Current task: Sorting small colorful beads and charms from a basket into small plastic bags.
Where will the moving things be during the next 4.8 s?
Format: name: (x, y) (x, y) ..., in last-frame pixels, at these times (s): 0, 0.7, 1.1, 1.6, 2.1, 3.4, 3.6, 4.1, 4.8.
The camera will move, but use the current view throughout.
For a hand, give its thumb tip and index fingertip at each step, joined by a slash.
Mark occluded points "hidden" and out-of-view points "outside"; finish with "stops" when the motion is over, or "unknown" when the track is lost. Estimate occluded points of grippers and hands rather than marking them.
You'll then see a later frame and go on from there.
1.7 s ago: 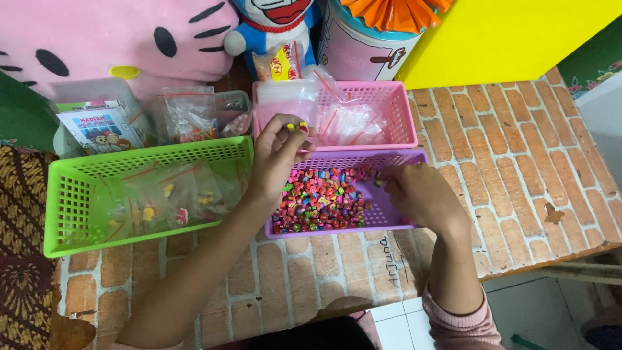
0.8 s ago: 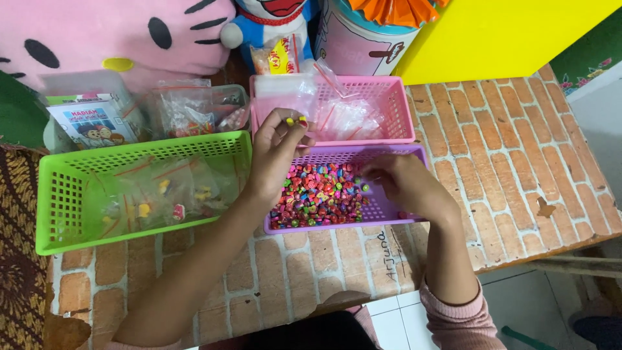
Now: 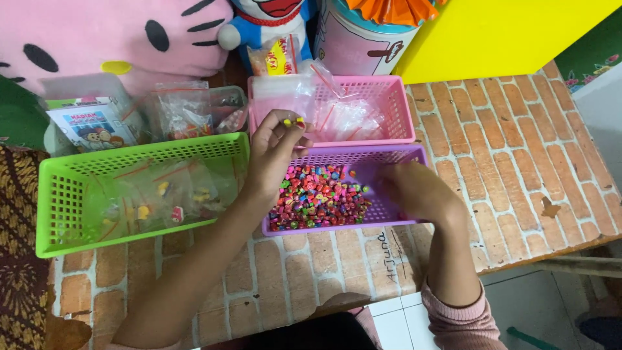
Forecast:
pile of colorful beads: (317, 197) (313, 199) (316, 198) (315, 198) (309, 198) (305, 196) (304, 197) (301, 197) (313, 197)
right hand: (380, 190)/(370, 191) (348, 199)/(321, 177) (372, 189)/(323, 172) (353, 205)/(352, 209) (340, 207)/(312, 193) (334, 208)/(295, 198) (339, 203)/(297, 187) (331, 214)/(305, 208) (359, 183)/(341, 180)

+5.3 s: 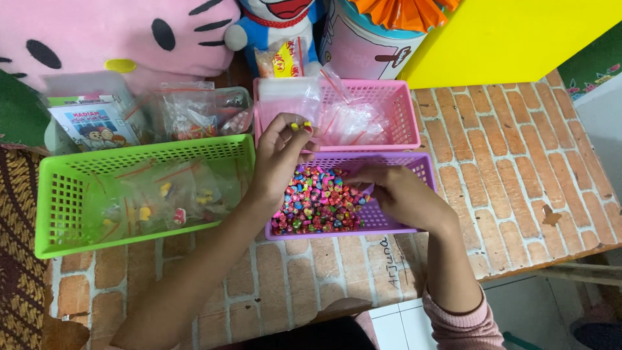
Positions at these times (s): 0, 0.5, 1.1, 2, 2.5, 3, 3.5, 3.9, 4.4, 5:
pile of colorful beads: (318, 201) (317, 201) (317, 201) (317, 201) (318, 193) (320, 191) (311, 197) (309, 197) (309, 200) (305, 207)
right hand: (372, 186)/(344, 182) (371, 184)/(346, 183) (366, 185)/(337, 176) (364, 208)/(350, 213) (321, 236)/(303, 231) (309, 239)/(286, 219) (322, 241)/(312, 224) (319, 260)/(302, 212) (314, 262)/(300, 199) (314, 205)/(306, 186)

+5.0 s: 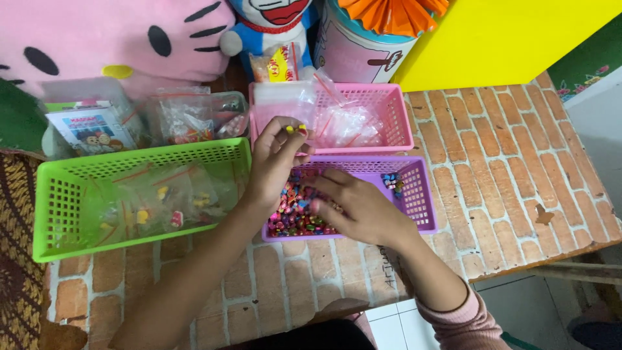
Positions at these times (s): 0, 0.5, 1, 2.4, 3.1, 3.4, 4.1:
small clear zip bag with yellow charms: (303, 111) (300, 110) (306, 107) (302, 104) (292, 103) stops
pile of colorful beads: (301, 208) (299, 197) (317, 189) (296, 208) (302, 202) (300, 203) (294, 206)
left hand: (304, 133)/(302, 129) (304, 133)/(302, 129) (298, 130)/(304, 124) (260, 117)/(300, 115) (249, 116)/(295, 106) stops
right hand: (310, 206)/(302, 188) (322, 217)/(292, 222) (315, 228)/(274, 226) (317, 212)/(280, 182) (300, 214)/(278, 202) (316, 214)/(288, 217) (313, 220)/(297, 211)

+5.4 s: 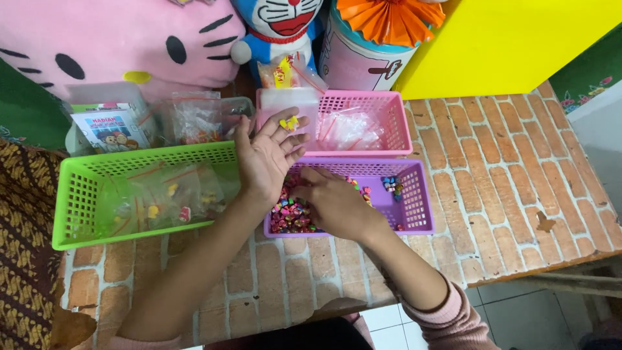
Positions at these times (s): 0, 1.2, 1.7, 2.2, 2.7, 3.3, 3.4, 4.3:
pile of colorful beads: (299, 207) (295, 210) (297, 206) (295, 209) (295, 206) (297, 204) (296, 203) (311, 194)
right hand: (311, 207)/(293, 200) (307, 211)/(282, 202) (314, 212)/(304, 218) (311, 207)/(289, 203) (308, 215)/(301, 216) (299, 218)/(311, 225) (302, 218)/(307, 223) (299, 221)/(289, 217)

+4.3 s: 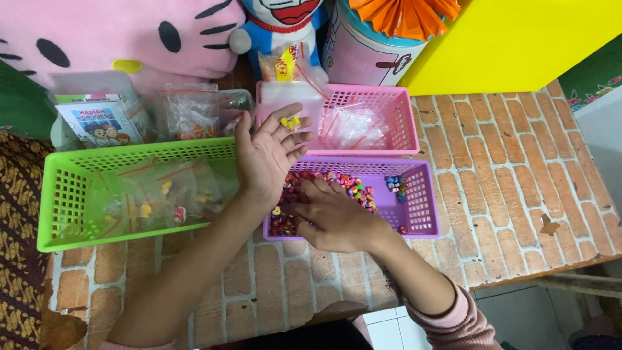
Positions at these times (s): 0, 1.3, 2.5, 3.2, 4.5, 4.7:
pile of colorful beads: (313, 194) (305, 198) (302, 205) (304, 204) (308, 197) (314, 194)
right hand: (300, 224)/(290, 218) (306, 228)/(304, 229) (302, 217)/(303, 216) (308, 216)/(283, 199) (290, 229)/(309, 237) (279, 244)/(300, 237)

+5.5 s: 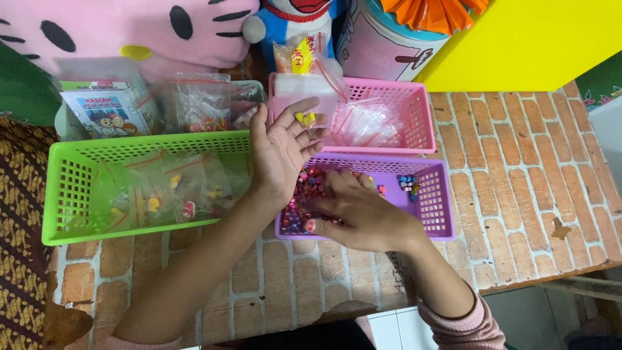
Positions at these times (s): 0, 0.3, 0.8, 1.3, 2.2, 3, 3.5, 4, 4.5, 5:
pile of colorful beads: (311, 198) (326, 194) (312, 204) (324, 197) (311, 206) (310, 206) (326, 193) (326, 195) (311, 203) (323, 201)
right hand: (307, 228)/(311, 216) (287, 240)/(294, 217) (307, 211)/(305, 191) (290, 236)/(300, 214) (319, 206)/(308, 183) (329, 209)/(306, 182) (304, 227)/(308, 223) (299, 236)/(308, 239) (307, 210)/(308, 201) (341, 231)/(331, 184)

